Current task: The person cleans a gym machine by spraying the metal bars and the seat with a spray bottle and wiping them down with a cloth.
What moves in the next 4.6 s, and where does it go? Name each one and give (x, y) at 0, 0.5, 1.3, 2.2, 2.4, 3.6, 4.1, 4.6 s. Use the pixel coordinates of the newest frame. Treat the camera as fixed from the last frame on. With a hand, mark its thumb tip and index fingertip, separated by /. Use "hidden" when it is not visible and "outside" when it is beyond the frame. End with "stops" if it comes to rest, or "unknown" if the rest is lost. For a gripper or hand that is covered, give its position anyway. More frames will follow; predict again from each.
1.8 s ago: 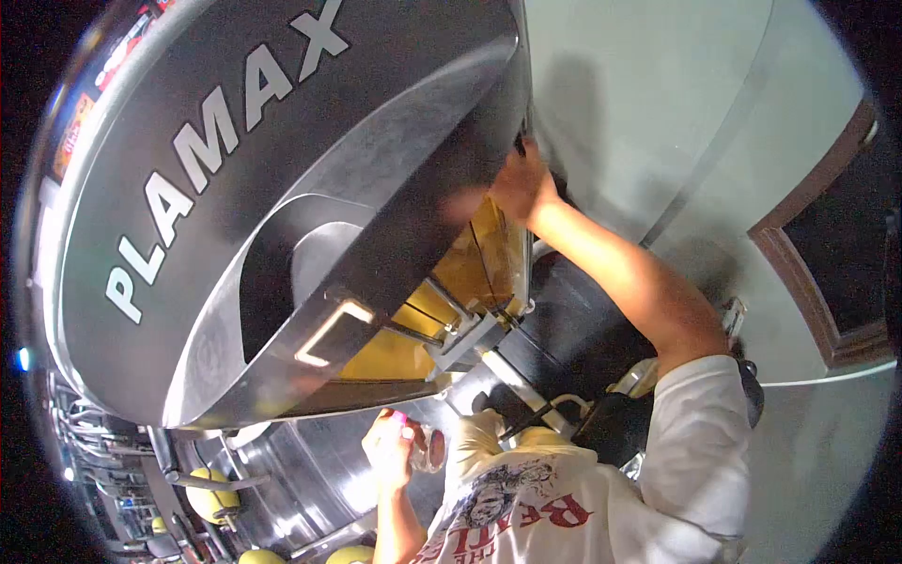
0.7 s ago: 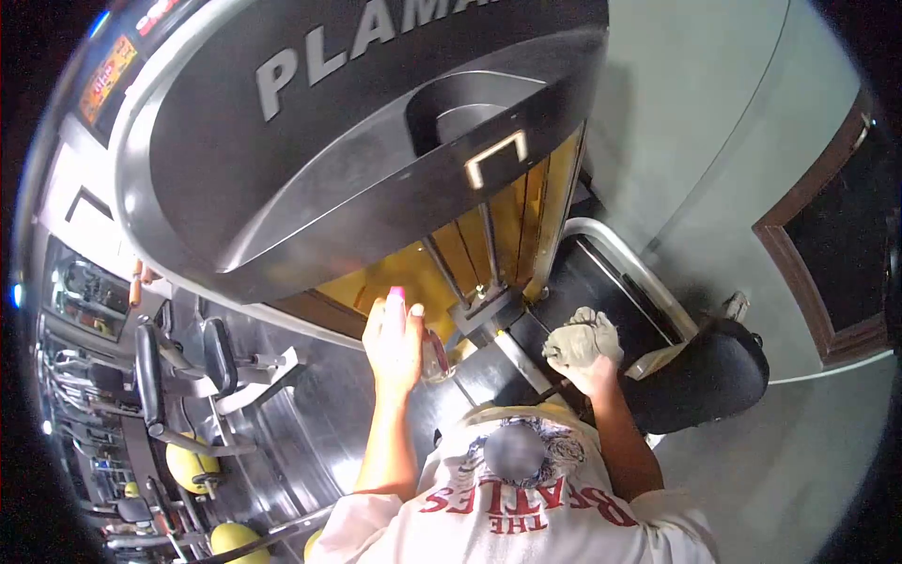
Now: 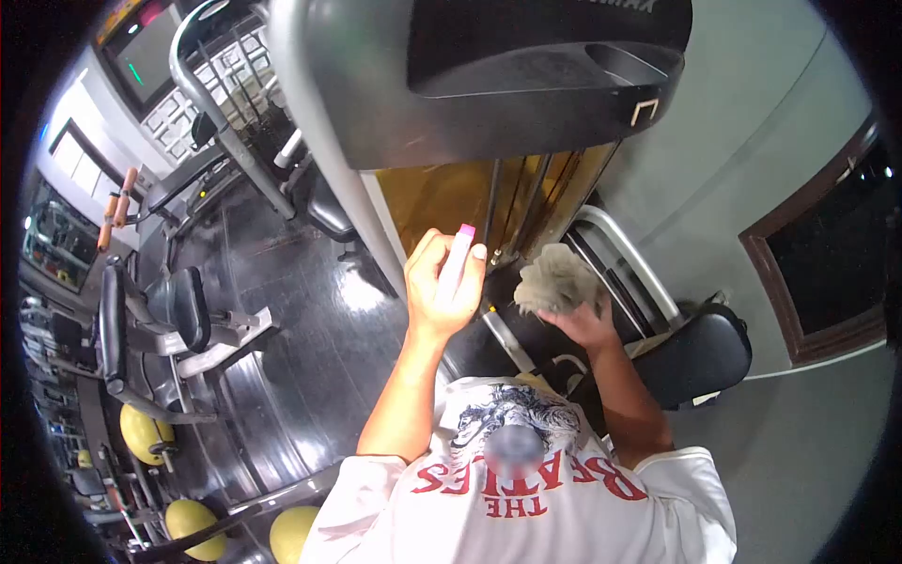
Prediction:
clear spray bottle with pink nozzle: (455, 268) (375, 245) (367, 245) (363, 232) stops
left hand: (478, 246)/(465, 255) (405, 233)/(398, 235) (391, 232)/(396, 222) (389, 231)/(391, 221) stops
right hand: (594, 274)/(560, 261) (488, 145)/(501, 121) unknown

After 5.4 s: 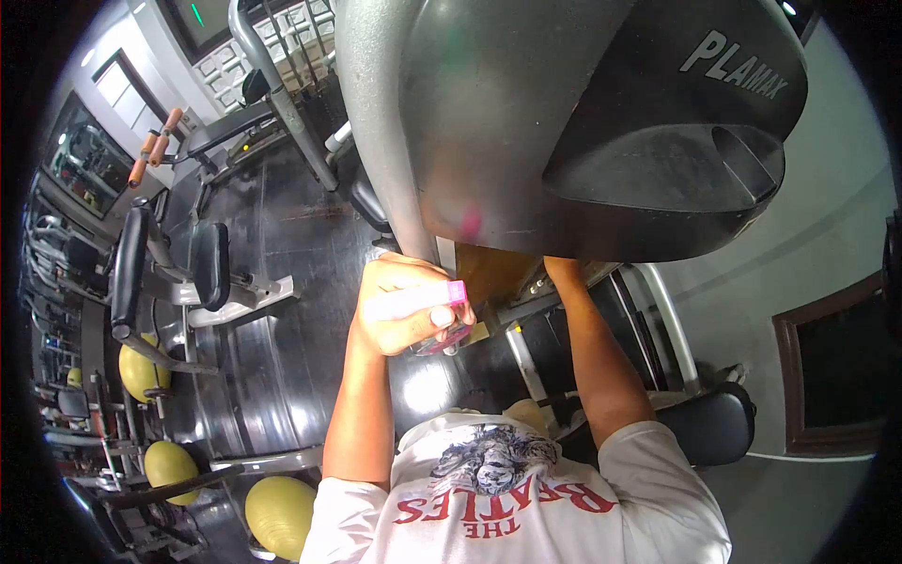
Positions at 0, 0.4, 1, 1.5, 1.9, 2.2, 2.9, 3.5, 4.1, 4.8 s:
clear spray bottle with pink nozzle: (435, 316) (435, 316) (439, 316) (438, 316) (433, 314) (433, 316) (443, 317) (446, 324) (455, 320) (475, 320)
left hand: (455, 317)/(461, 303) (449, 318)/(457, 306) (438, 319)/(456, 300) (433, 312)/(449, 303) (430, 315)/(447, 299) (438, 312)/(454, 301) (454, 303)/(465, 287) (457, 303)/(470, 296) (444, 309)/(456, 299) (436, 310)/(451, 300)

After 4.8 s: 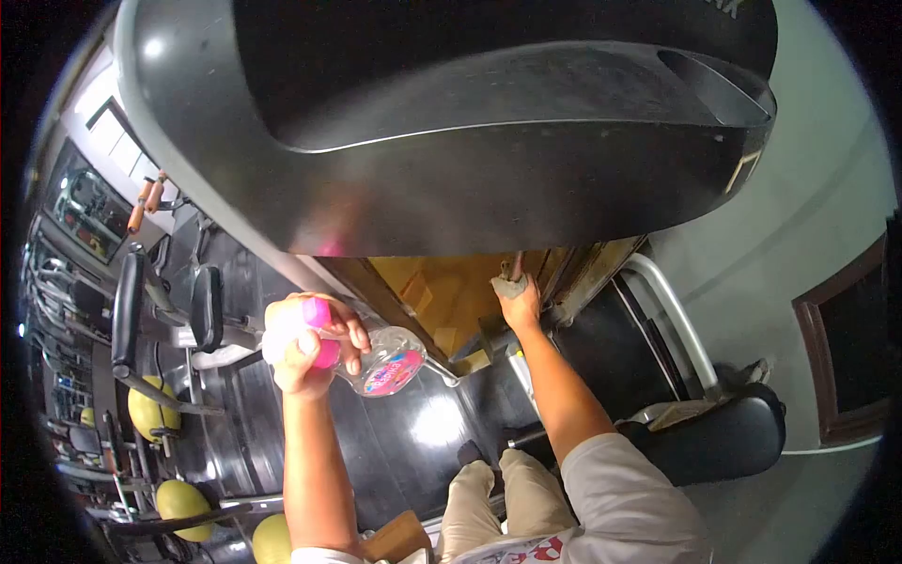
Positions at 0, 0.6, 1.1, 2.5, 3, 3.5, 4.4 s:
clear spray bottle with pink nozzle: (364, 352) (386, 352) (388, 355) (574, 408) (602, 381) (587, 385) (625, 413)
grey cleaning cloth: (509, 285) (509, 302) (509, 316) hidden hidden hidden hidden
left hand: (304, 341)/(337, 330) (325, 355)/(348, 332) (323, 351)/(345, 331) (601, 364)/(591, 368) (630, 344)/(623, 344) (613, 347)/(604, 345) (641, 381)/(634, 374)
right hand: (495, 281)/(514, 277) (494, 299)/(512, 289) (497, 318)/(517, 309) (598, 150)/(610, 125) (597, 157)/(607, 131) (592, 163)/(606, 138) (583, 184)/(600, 166)

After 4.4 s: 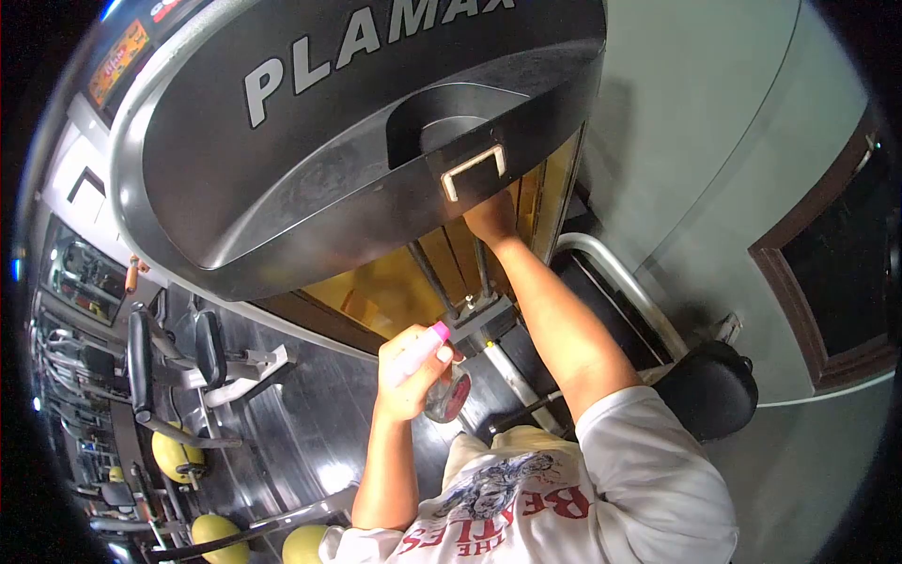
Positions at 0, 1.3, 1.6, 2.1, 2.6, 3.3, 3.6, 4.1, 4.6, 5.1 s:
clear spray bottle with pink nozzle: (440, 376) (440, 370) (446, 365) (452, 362) (455, 361) (465, 357) (471, 356) stops
left hand: (448, 352)/(447, 347) (450, 345)/(448, 343) (457, 343)/(456, 340) (463, 340)/(461, 340) (470, 339)/(467, 340) (474, 341)/(474, 336) (477, 337)/(476, 337) (473, 336)/(472, 339) stops
right hand: (449, 196)/(464, 176) (460, 209)/(467, 207) (461, 211)/(469, 213) (463, 214)/(468, 214) (467, 219)/(472, 225) (469, 223)/(476, 229) (466, 231)/(476, 230) (474, 236)/(485, 237) (474, 251)/(490, 245) (476, 252)/(494, 247)

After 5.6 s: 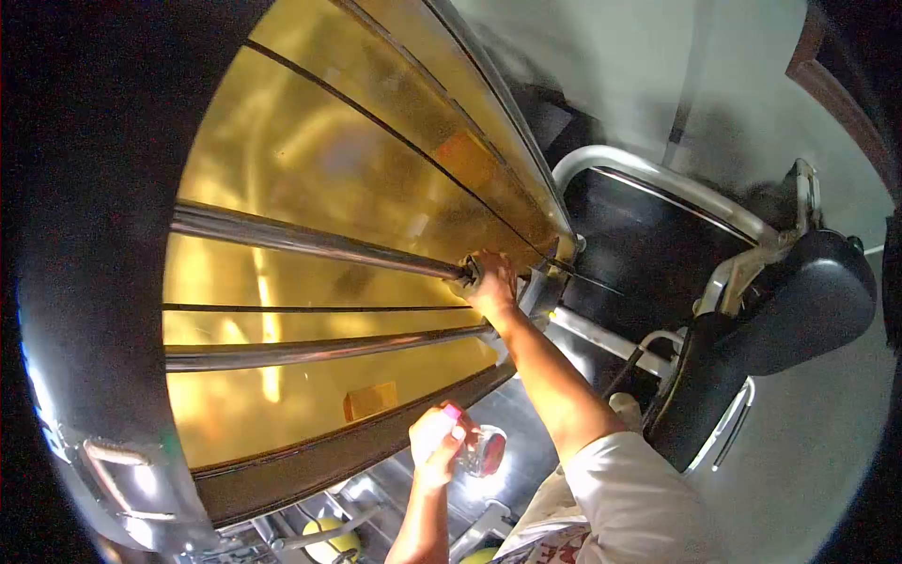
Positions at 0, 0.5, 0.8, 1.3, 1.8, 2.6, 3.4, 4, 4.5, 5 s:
clear spray bottle with pink nozzle: (474, 446) (478, 443) (479, 441) (481, 440) (479, 438) (478, 481) (502, 466) (508, 478) (557, 435) (577, 362)
grey cleaning cloth: (471, 274) (476, 275) (479, 277) (486, 280) (496, 285) (553, 339) (664, 363) (670, 474) (764, 424) (765, 371)
left hand: (458, 432)/(463, 429) (463, 426)/(467, 427) (462, 429)/(467, 428) (463, 429)/(465, 428) (463, 428)/(468, 436) (463, 469)/(465, 473) (496, 441)/(507, 429) (515, 452)/(523, 441) (562, 392)/(563, 387) (584, 309)/(586, 300)
right hand: (451, 281)/(471, 256) (454, 281)/(474, 262) (457, 283)/(477, 264) (470, 285)/(487, 263) (482, 292)/(496, 264) (547, 350)/(560, 331) (666, 361)/(657, 339) (736, 477)/(688, 444) (814, 420)/(774, 390) (809, 353)/(771, 337)

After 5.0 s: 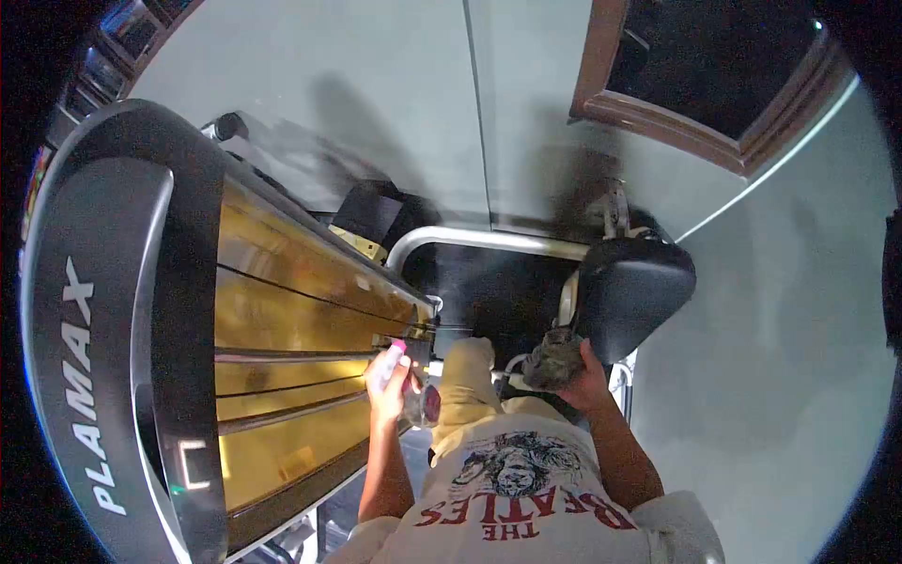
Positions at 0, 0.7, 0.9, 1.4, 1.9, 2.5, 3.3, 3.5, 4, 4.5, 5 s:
clear spray bottle with pink nozzle: (411, 391) (458, 263) (462, 265) (482, 283) (474, 316) (465, 275) (488, 249) (487, 250) (451, 234) (442, 224) (432, 234)
grey cleaning cloth: (554, 361) (544, 239) (543, 250) (539, 240) (534, 252) (540, 251) (565, 250) (568, 253) (578, 241) (519, 219) (492, 217)
left hand: (404, 360)/(408, 354) (475, 250)/(470, 254) (480, 258)/(477, 259) (497, 281)/(495, 282) (490, 310)/(485, 316) (477, 270)/(476, 273) (500, 244)/(494, 253) (499, 248)/(494, 254) (466, 232)/(461, 237) (455, 221)/(450, 229) (447, 229)/(442, 237)
right hand: (589, 338)/(552, 338) (537, 230)/(542, 236) (535, 239)/(538, 247) (534, 228)/(535, 239) (525, 241)/(531, 248) (530, 243)/(537, 248) (562, 240)/(584, 249) (564, 249)/(587, 249) (569, 238)/(588, 239) (510, 231)/(510, 224) (480, 232)/(483, 223)

